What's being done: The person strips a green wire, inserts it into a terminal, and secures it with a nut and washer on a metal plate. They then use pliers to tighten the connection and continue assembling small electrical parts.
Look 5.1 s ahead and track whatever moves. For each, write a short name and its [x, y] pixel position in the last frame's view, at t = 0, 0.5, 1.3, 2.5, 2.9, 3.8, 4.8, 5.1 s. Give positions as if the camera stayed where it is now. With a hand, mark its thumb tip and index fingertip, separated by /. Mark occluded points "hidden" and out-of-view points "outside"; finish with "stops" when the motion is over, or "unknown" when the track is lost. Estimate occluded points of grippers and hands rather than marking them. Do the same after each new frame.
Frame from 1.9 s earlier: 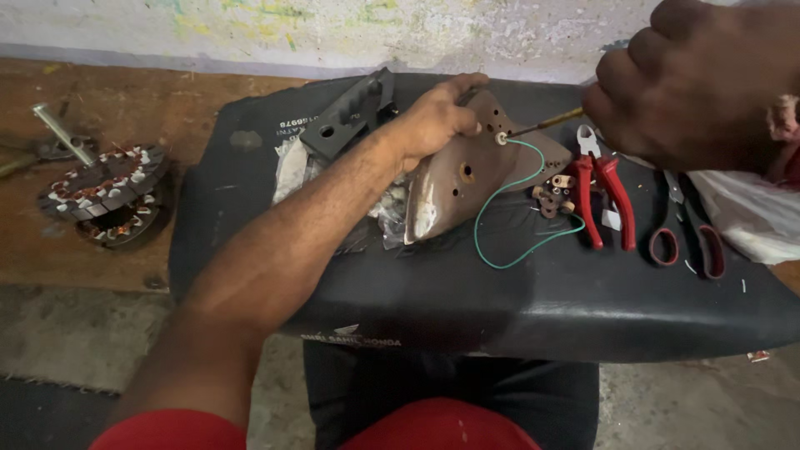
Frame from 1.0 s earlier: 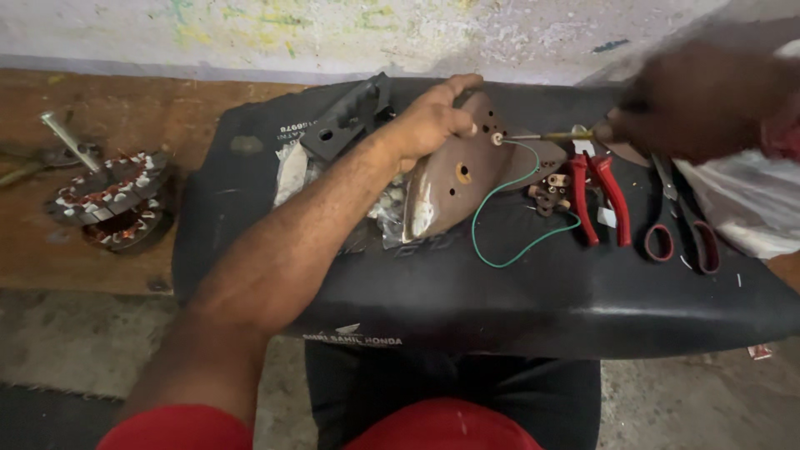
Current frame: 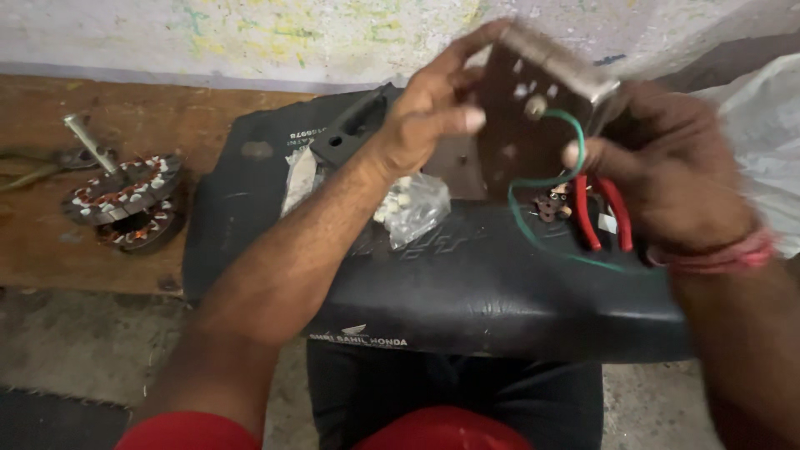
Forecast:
brown metal iron cover plate: [535, 115] [512, 103] [435, 42] [516, 99] [503, 79] stops
green wire: [515, 190] [493, 223] [534, 147] hidden hidden hidden hidden hidden
red-handled cutting pliers: [600, 206] [594, 193] [588, 181] [561, 201] [559, 174] [529, 149] stops
left hand: [477, 126]/[494, 31] [482, 116]/[482, 120] [397, 28]/[397, 13] [483, 143]/[482, 123] [475, 122]/[478, 92] [474, 121]/[472, 102] stops
right hand: [577, 154]/[574, 132] [538, 178]/[526, 156] [573, 222]/[594, 197] [560, 254]/[555, 223] [584, 209]/[584, 178] [545, 190]/[558, 163] [542, 190]/[553, 169] [534, 194]/[548, 164]

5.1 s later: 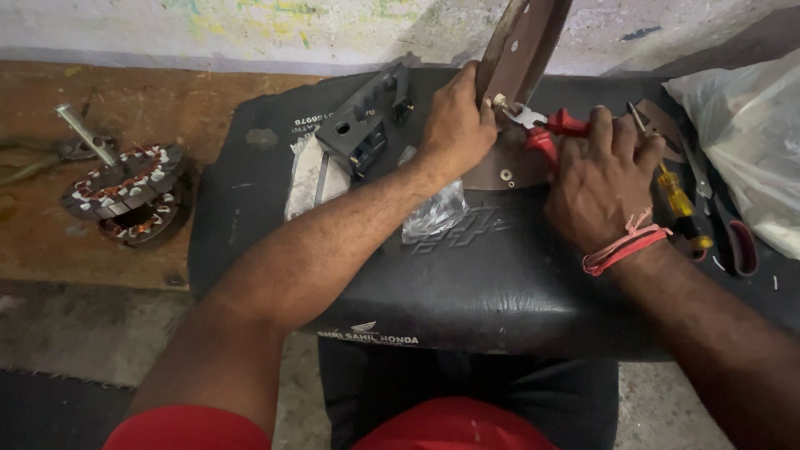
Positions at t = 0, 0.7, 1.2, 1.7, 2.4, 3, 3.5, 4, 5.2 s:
right hand: [554, 177]/[570, 144] [555, 174]/[574, 155] [541, 176]/[557, 147] [548, 152]/[557, 141] [577, 147]/[597, 123] [572, 151]/[595, 134] [568, 159]/[585, 130] [562, 158]/[571, 138] [557, 186]/[569, 147]

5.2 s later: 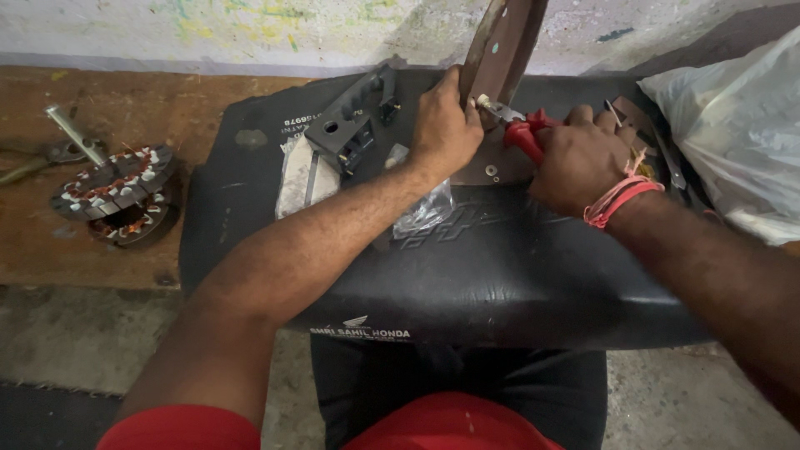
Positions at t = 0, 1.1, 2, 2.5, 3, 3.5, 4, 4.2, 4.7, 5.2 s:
brown metal iron cover plate: [502, 50] [501, 51] [468, 33] [482, 20] [501, 8] [503, 16] [512, 21] [545, 2] [506, 67] [478, 105]
green wire: hidden hidden hidden hidden [459, 176] [506, 124] [510, 121] [509, 103] [461, 59] [437, 29]
red-handled cutting pliers: [528, 129] [527, 132] [623, 144] [656, 142] stops
left hand: [473, 101]/[472, 78] [471, 102]/[475, 79] [471, 56]/[474, 48] [478, 47]/[488, 66] [528, 111]/[507, 84] [525, 130]/[534, 49] [524, 127]/[537, 59] [507, 93]/[524, 24] [439, 61]/[463, 32] [450, 38]/[444, 40]
right hand: [542, 182]/[554, 145] [551, 185]/[553, 164] [608, 175]/[647, 146] [513, 94]/[521, 72] [560, 77]/[530, 71] [550, 85]/[525, 77] [555, 85]/[531, 73] [588, 69]/[560, 65] [566, 82]/[543, 81] [533, 112]/[529, 123]

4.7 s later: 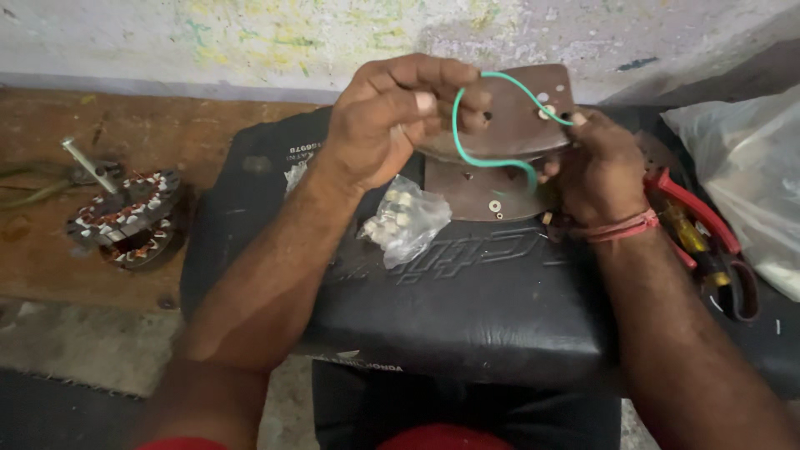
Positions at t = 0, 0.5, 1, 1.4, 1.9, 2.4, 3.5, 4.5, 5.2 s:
brown metal iron cover plate: [502, 115] [477, 148] [493, 153] stops
green wire: [460, 100] [436, 68] [472, 87] [478, 110] [509, 147] [439, 206] stops
scissors with black and red handles: [728, 273] [728, 273] [728, 273] [728, 273] [728, 273] [698, 287] [794, 293] [517, 141] [522, 137]
left hand: [430, 111]/[455, 83] [443, 86]/[439, 87] [459, 92]/[456, 100] [467, 110]/[451, 112] [503, 152]/[512, 135] [487, 117]/[490, 110] [485, 121]/[491, 127] [482, 99]/[486, 98] [495, 108]/[503, 111]
right hand: [576, 119]/[551, 117] [541, 147]/[538, 157] [597, 117]/[566, 123] [581, 129]/[581, 115] [525, 154]/[530, 150] [718, 226]/[744, 230] [769, 290]/[796, 263] [520, 191]/[533, 135] [527, 195]/[544, 131]

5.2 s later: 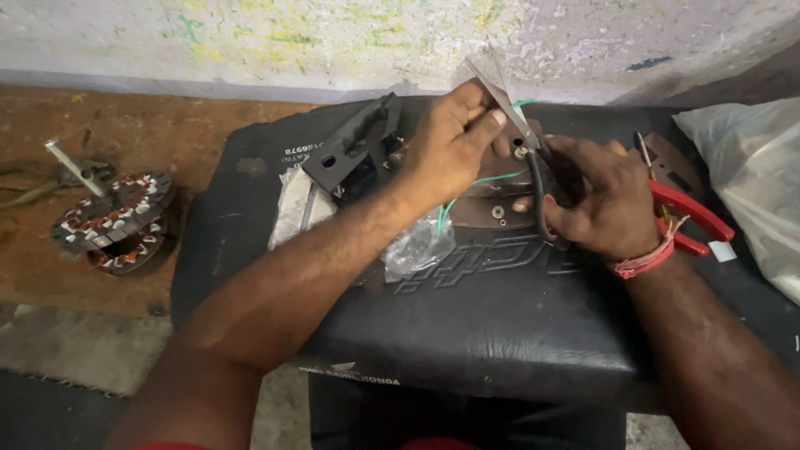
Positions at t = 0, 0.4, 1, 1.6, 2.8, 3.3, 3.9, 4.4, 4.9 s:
scissors with black and red handles: [530, 148] [535, 146] [537, 153] [541, 156] [540, 161] [537, 163] [541, 163] [621, 146] [631, 153]
left hand: [502, 116]/[510, 120] [500, 117]/[506, 123] [504, 122]/[514, 119] [509, 125]/[528, 132] [492, 120]/[504, 121] [535, 127]/[506, 119] [529, 126]/[486, 133] [505, 113]/[482, 107] [492, 114]/[493, 119]
right hand: [533, 205]/[551, 140] [533, 205]/[554, 143] [529, 212]/[555, 150] [526, 212]/[561, 148] [541, 209]/[552, 154] [535, 222]/[552, 178] [529, 217]/[551, 171] [611, 168]/[642, 136] [649, 180]/[665, 170]

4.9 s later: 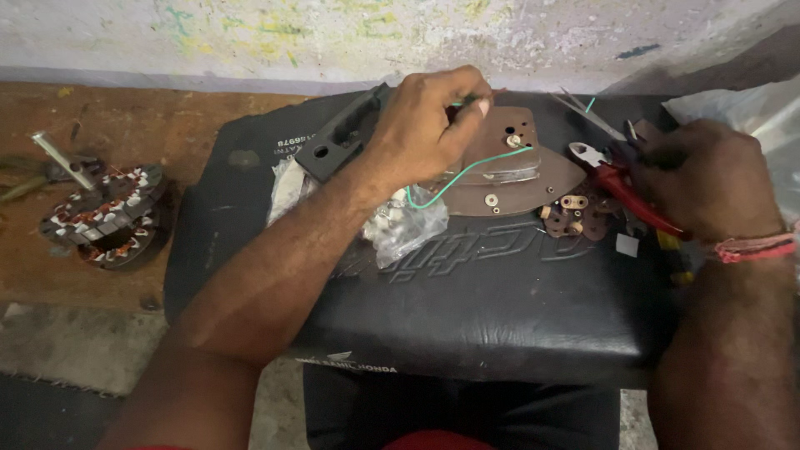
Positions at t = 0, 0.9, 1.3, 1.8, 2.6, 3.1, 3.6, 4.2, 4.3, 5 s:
brown metal iron cover plate: [495, 148] [495, 148] [495, 148] [495, 148] [495, 148] [495, 148] [477, 149] [489, 148] [488, 138] [469, 95]
green wire: [422, 206] [414, 196] [414, 195] [414, 198] [416, 201] [404, 165] [411, 187] [426, 211] [423, 210] [393, 198]
scissors with black and red handles: [622, 140] [605, 132] stops
left hand: [482, 103]/[484, 108] [450, 84]/[453, 79] [435, 78]/[436, 68] [436, 84]/[439, 75] [438, 82]/[447, 60] [426, 56]/[433, 51] [466, 154]/[472, 104] [482, 195]/[495, 87] [485, 191]/[491, 75] [454, 152]/[447, 48]
right hand: [640, 170]/[656, 159] [603, 144]/[616, 141] [499, 218]/[494, 205] [601, 166]/[598, 154] [516, 204]/[537, 206] [443, 270]/[416, 243] [554, 161]/[561, 168] [627, 131]/[632, 133] [627, 128]/[632, 132] [667, 131]/[686, 122]

